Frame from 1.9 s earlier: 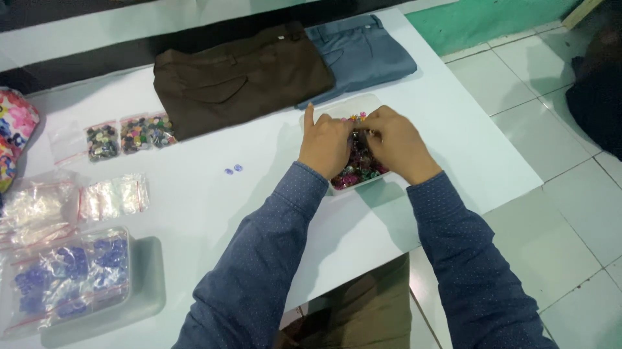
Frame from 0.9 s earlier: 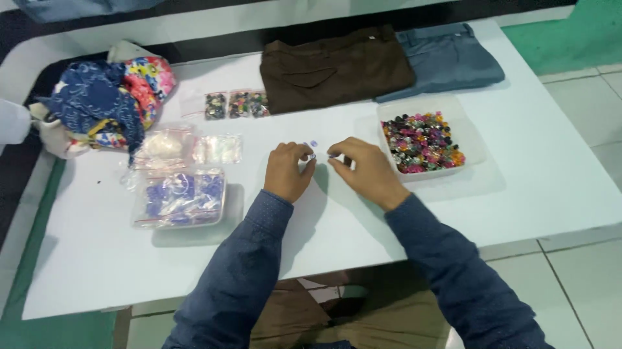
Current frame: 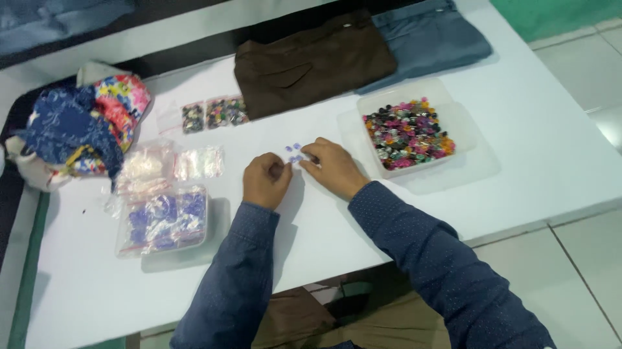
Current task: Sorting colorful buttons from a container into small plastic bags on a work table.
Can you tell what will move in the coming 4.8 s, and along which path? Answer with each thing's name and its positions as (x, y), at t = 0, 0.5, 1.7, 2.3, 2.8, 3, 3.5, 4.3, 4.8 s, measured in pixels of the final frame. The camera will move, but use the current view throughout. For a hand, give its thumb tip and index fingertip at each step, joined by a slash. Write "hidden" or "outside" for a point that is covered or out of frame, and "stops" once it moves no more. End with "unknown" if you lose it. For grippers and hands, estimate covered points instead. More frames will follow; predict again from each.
left hand: (289, 167)/(283, 168) (302, 179)/(300, 196) (391, 133)/(404, 118) (388, 121)/(402, 98) (383, 118)/(399, 97) (384, 119)/(402, 98) (383, 118)/(403, 103) (370, 116)/(384, 107) (369, 116)/(384, 107)
right hand: (304, 163)/(302, 154) (322, 191)/(342, 202) (438, 135)/(420, 120) (426, 129)/(418, 123) (422, 135)/(410, 132) (443, 116)/(429, 116) (431, 119)/(413, 113) (421, 134)/(407, 117) (413, 137)/(407, 127)

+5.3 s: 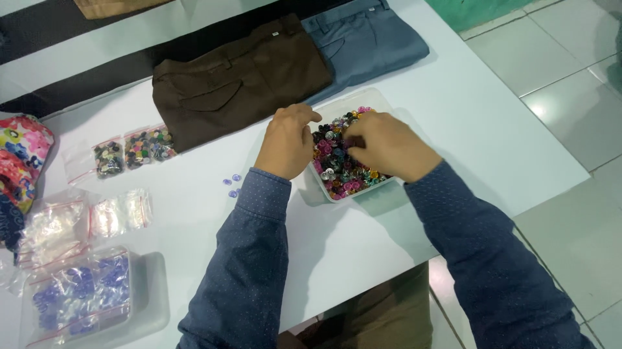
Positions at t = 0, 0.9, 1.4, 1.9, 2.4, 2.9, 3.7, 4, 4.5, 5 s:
purple button: hidden hidden hidden hidden hidden (247, 189) (234, 200) stops
purple button: hidden hidden hidden hidden hidden (260, 181) (239, 199) (239, 199) (245, 204) (245, 202)
left hand: (304, 129)/(321, 119) (337, 120)/(338, 113) (323, 134)/(327, 129) (327, 138)/(334, 133) (336, 142)/(339, 136) (242, 199)/(243, 191) (227, 211)/(228, 202) (229, 211)/(229, 202) (221, 213)/(219, 212) (232, 228)/(231, 252)
right hand: (351, 149)/(346, 138) (351, 125)/(343, 101) (360, 129)/(353, 120) (363, 128)/(365, 122) (346, 137)/(343, 126) (250, 195)/(245, 187) (237, 205)/(236, 196) (238, 206)/(236, 198) (246, 215)/(243, 204) (248, 228)/(276, 247)

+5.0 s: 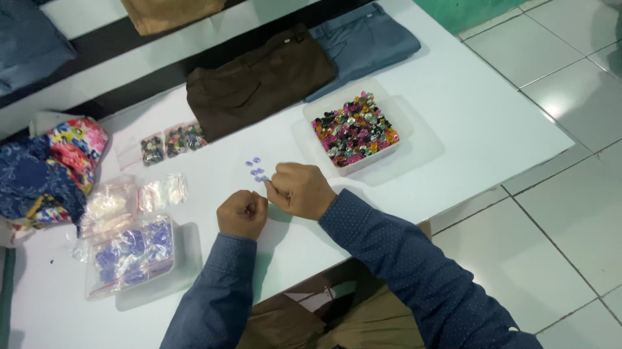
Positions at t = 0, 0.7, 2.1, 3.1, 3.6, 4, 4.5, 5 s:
left hand: (252, 194)/(252, 213) (329, 136)/(328, 123) (314, 129)/(325, 118) (310, 124)/(319, 112) (304, 127)/(315, 114) (305, 128)/(315, 116) (308, 129)/(317, 119) (310, 129)/(318, 120)
right hand: (265, 181)/(288, 196) (385, 108)/(383, 109) (346, 106)/(331, 100) (320, 123)/(322, 123) (351, 125)/(344, 121) (351, 138)/(344, 133) (365, 136)/(362, 135) (366, 123)/(361, 112)

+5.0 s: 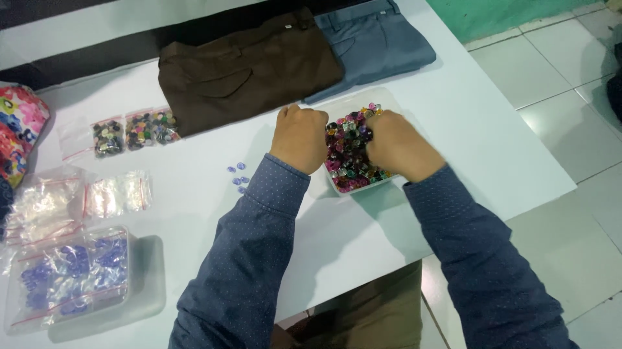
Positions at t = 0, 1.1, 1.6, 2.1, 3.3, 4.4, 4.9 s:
left hand: (311, 141)/(320, 131) (308, 144)/(319, 134) (360, 120)/(359, 121) (333, 138)/(336, 134) (329, 153)/(333, 146) (343, 146)/(344, 135) (256, 212)/(256, 204)
right hand: (376, 143)/(370, 129) (347, 153)/(341, 144) (370, 120)/(361, 115) (388, 131)/(389, 129) (391, 130)/(384, 128) (364, 144)/(354, 129) (274, 205)/(265, 199)

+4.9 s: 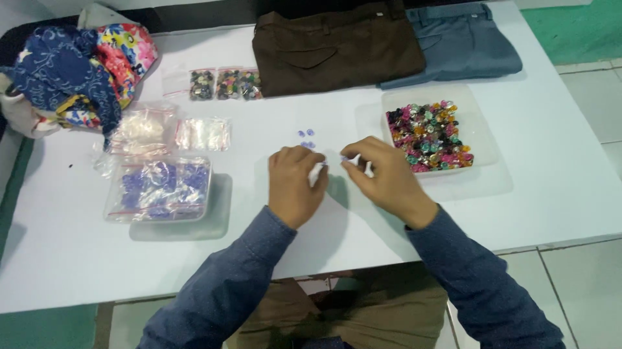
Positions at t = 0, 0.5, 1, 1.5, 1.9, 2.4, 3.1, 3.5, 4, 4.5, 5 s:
small clear zip bag: hidden hidden hidden hidden hidden (201, 127) (204, 116) (266, 88) (291, 89) (306, 93) (285, 91)
purple button: (325, 163) (308, 168) stops
purple button: (343, 159) (317, 164) stops
left hand: (321, 171)/(323, 164) (306, 173)/(303, 168) (297, 172)/(301, 149) (294, 163)/(298, 143) (287, 151)/(282, 123) (248, 144)/(199, 134) (248, 150)/(198, 132) (267, 112)/(219, 77) (288, 107)/(288, 102) (296, 114)/(299, 107) (286, 110)/(289, 117)
right hand: (345, 164)/(339, 157) (317, 168)/(313, 162) (330, 160)/(316, 148) (328, 154)/(312, 140) (321, 146)/(310, 124) (216, 122)/(213, 115) (207, 111)/(201, 106) (298, 92)/(291, 89) (286, 103)/(293, 104) (298, 101)/(302, 110) (297, 100)/(296, 105)

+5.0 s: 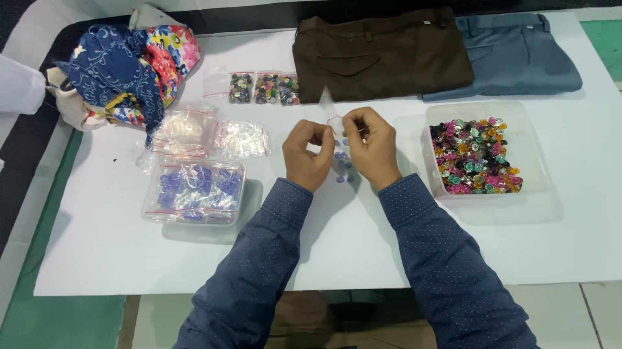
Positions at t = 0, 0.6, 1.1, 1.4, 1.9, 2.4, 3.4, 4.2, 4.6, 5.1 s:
small clear zip bag: (330, 110) (324, 123) (328, 128) (329, 135) (329, 137) (324, 131) (322, 129) (316, 123) stops
purple button: (345, 142) (345, 142) (345, 142) (345, 142) (345, 142) (345, 142) (334, 117) hidden hidden hidden
left hand: (330, 128)/(333, 136) (317, 133)/(312, 144) (331, 150)/(331, 106) (335, 150)/(334, 113) (343, 149)/(336, 114) (336, 138)/(323, 109) (338, 139)/(323, 108) (329, 129)/(310, 103) (334, 134)/(315, 106) (336, 131)/(317, 102)
right hand: (343, 119)/(341, 124) (332, 145)/(328, 133) (328, 143)/(326, 148) (341, 133)/(329, 141) (343, 150)/(334, 144) (352, 130)/(336, 113) (330, 122)/(326, 110) (336, 152)/(333, 144) (344, 123)/(342, 115) (352, 108)/(348, 104)

